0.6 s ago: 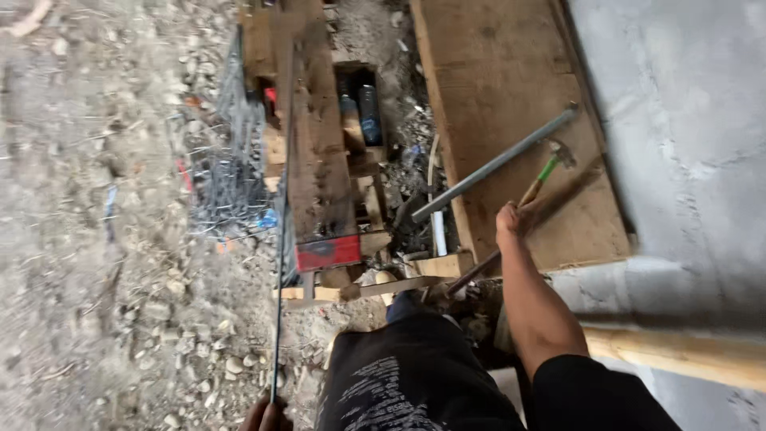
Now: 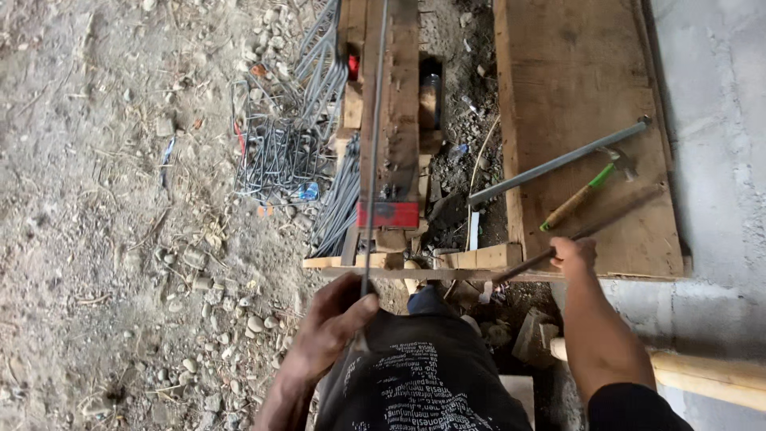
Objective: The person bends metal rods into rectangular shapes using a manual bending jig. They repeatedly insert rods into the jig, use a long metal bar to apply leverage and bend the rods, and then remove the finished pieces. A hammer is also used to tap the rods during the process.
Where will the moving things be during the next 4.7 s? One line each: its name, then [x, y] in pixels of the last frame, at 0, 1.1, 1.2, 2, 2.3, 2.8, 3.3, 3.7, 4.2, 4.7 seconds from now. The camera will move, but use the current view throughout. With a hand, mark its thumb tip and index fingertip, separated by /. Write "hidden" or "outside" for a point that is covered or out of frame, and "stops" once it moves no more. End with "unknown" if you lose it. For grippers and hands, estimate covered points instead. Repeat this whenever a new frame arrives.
thin steel rod with bent end: [375, 138] [378, 134] [348, 134] [321, 238] [292, 165] [355, 186] [374, 218] [384, 217] stops
rusty metal bending bar: [579, 237] [393, 167] [375, 171] [424, 220] [465, 219] [505, 209] [524, 199] [511, 195] [493, 182] [494, 188]
left hand: [376, 306]/[374, 314] [395, 324]/[399, 319] [374, 319]/[387, 300] [276, 373]/[272, 374] [303, 364]/[302, 363] [351, 371]/[352, 369] [368, 383]/[360, 380] [385, 380]/[380, 377] [380, 376]/[379, 367] [379, 373]/[384, 370]
right hand: [555, 243]/[574, 246] [372, 223]/[376, 221] [365, 235]/[371, 223] [458, 239]/[458, 231] [469, 243]/[470, 247] [508, 226]/[505, 222] [518, 215]/[525, 214] [508, 209]/[515, 213] [489, 183]/[495, 187] [487, 190]/[495, 196]

